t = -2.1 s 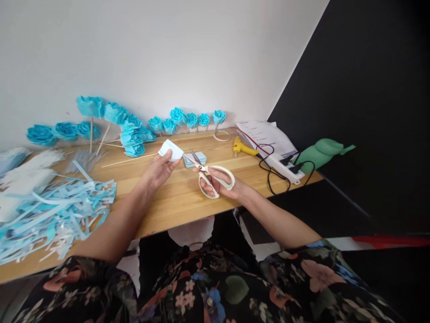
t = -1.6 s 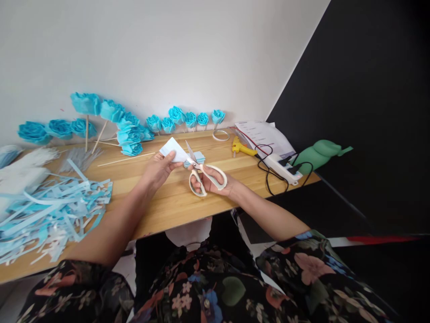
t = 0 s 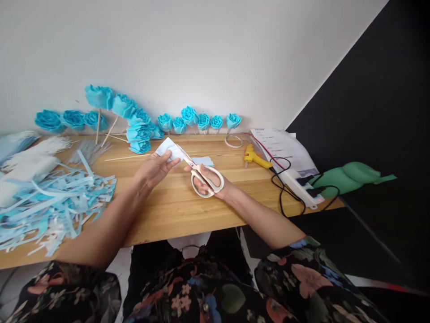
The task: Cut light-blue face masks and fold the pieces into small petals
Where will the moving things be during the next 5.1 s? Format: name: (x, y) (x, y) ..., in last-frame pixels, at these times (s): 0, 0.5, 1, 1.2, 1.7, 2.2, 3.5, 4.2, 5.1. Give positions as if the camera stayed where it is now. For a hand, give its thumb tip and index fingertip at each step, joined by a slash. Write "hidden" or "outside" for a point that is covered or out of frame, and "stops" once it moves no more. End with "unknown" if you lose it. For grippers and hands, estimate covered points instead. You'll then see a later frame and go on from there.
white-handled scissors: (201, 174) (198, 177) (199, 176) (199, 176) (198, 176) (197, 177) (198, 175) (205, 172) (244, 177)
light-blue mask piece: (169, 151) (165, 152) (175, 156) (175, 156) (175, 156) (173, 157) (178, 161) stops
left hand: (174, 150)/(172, 145) (172, 147)/(171, 147) (182, 155)/(181, 155) (181, 154)/(181, 154) (182, 154)/(181, 154) (179, 152)/(179, 154) (186, 158)/(186, 160) (187, 161)/(184, 162) (184, 160)/(181, 161)
right hand: (197, 163)/(184, 171) (198, 168)/(182, 169) (198, 167)/(182, 164) (198, 168)/(183, 161) (198, 169)/(185, 158) (198, 170)/(182, 161) (197, 171)/(187, 156) (203, 167)/(189, 154) (256, 161)/(256, 159)

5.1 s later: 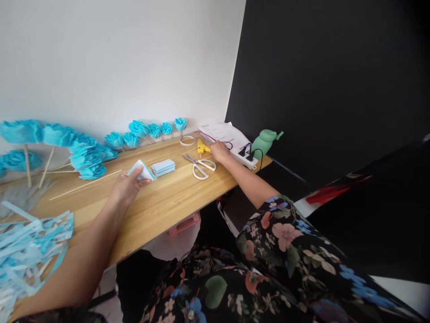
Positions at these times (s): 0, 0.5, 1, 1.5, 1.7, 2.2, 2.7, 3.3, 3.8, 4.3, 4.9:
light-blue mask piece: (140, 171) (149, 170) (150, 170) (148, 167) (149, 167) (149, 166) (147, 166) (142, 167) (151, 165) (154, 165) (154, 169)
light-blue mask piece: hidden hidden hidden (157, 165) (162, 156) (165, 151) (162, 156) (164, 159) (160, 161) (157, 162) (156, 167)
left hand: (145, 166)/(143, 169) (153, 172)/(150, 165) (155, 170)/(153, 165) (150, 168)/(151, 168) (149, 167)/(151, 169) (150, 166)/(151, 171) (149, 168)/(150, 170) (146, 166)/(147, 170) (147, 167)/(151, 167) (152, 167)/(152, 174) (150, 167)/(150, 173)
right hand: (209, 150)/(209, 149) (173, 163)/(169, 156) (149, 170)/(152, 165) (155, 162)/(162, 168) (160, 153)/(161, 156) (163, 148)/(164, 150) (159, 153)/(158, 154) (158, 154)/(156, 156) (155, 159)/(153, 161) (152, 163)/(153, 163) (156, 164)/(159, 166)

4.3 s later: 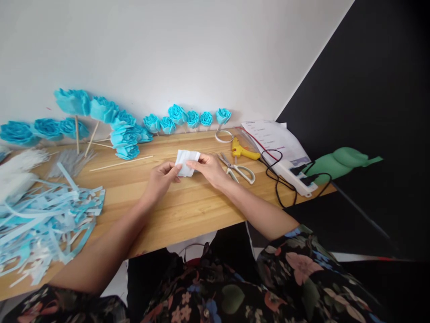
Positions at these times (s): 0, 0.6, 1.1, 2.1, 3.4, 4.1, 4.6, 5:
light-blue mask piece: (186, 163) (185, 167) (184, 168) (197, 163) hidden hidden hidden hidden
light-blue mask piece: (190, 161) (188, 165) (186, 167) (205, 147) (193, 165) hidden hidden hidden
stack of light-blue mask pieces: (195, 168) (195, 168) (195, 168) (195, 168) (195, 168) (194, 168) (177, 166) (181, 169)
left hand: (183, 165)/(181, 171) (182, 165)/(180, 170) (180, 164)/(178, 162) (193, 177)/(198, 167) (196, 186)/(199, 179) (196, 186)/(198, 182) (185, 169)/(170, 146) (183, 169)/(176, 165)
right hand: (185, 162)/(185, 160) (188, 163)/(191, 164) (187, 162)/(194, 167) (210, 141)/(211, 143) (196, 160)/(195, 161) (193, 165)/(190, 162) (182, 164)/(182, 161) (183, 168)/(178, 156)

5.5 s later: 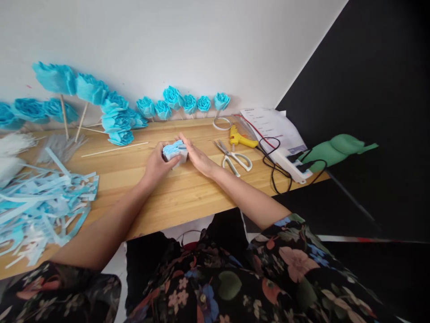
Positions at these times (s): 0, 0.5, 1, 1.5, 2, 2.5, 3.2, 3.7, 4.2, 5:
stack of light-blue mask pieces: (175, 151) (174, 152) (173, 153) (175, 151) (174, 152) (177, 154) (185, 152) (179, 154) stops
right hand: (186, 137)/(177, 129) (187, 136)/(180, 126) (179, 156)/(176, 138) (182, 151)/(175, 143) (179, 157)/(178, 153) (181, 151)/(182, 147) (184, 150)/(178, 136) (184, 159)/(180, 145) (184, 158)/(182, 149) (179, 157)/(183, 154)

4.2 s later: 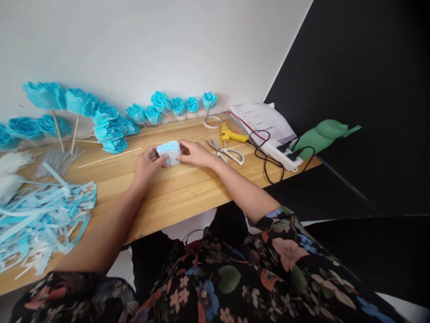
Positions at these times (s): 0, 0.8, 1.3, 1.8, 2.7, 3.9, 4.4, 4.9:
stack of light-blue mask pieces: (169, 153) (169, 155) (168, 161) (169, 157) (173, 155) (177, 139) stops
left hand: (170, 155)/(164, 150) (170, 152)/(170, 153) (168, 152)/(166, 154) (165, 151)/(162, 152) (170, 158)/(169, 157) unknown
right hand: (177, 159)/(174, 151) (172, 159)/(176, 156) (175, 156)/(178, 155) (171, 158)/(174, 154) (175, 158)/(176, 155) (180, 142)/(180, 140) stops

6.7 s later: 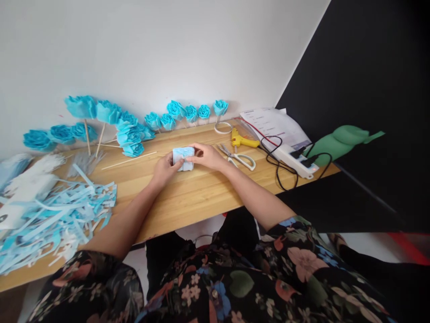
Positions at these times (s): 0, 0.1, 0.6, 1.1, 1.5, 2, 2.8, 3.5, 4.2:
stack of light-blue mask pieces: (183, 159) (185, 161) (181, 154) (180, 153) (179, 149) (180, 152) (178, 151) stops
left hand: (184, 160)/(183, 157) (185, 161)/(184, 159) (182, 156)/(183, 151) (179, 156)/(180, 152) (178, 153)/(178, 147) (180, 153)/(182, 150) (174, 153)/(178, 145) (172, 152)/(176, 148) (170, 150)/(175, 146)
right hand: (187, 159)/(185, 153) (186, 161)/(182, 150) (190, 153)/(186, 140) (189, 151)/(183, 137) (187, 151)/(187, 142) (188, 150)/(185, 150) (188, 152)/(184, 154) (188, 151)/(185, 154) (185, 157)/(185, 158)

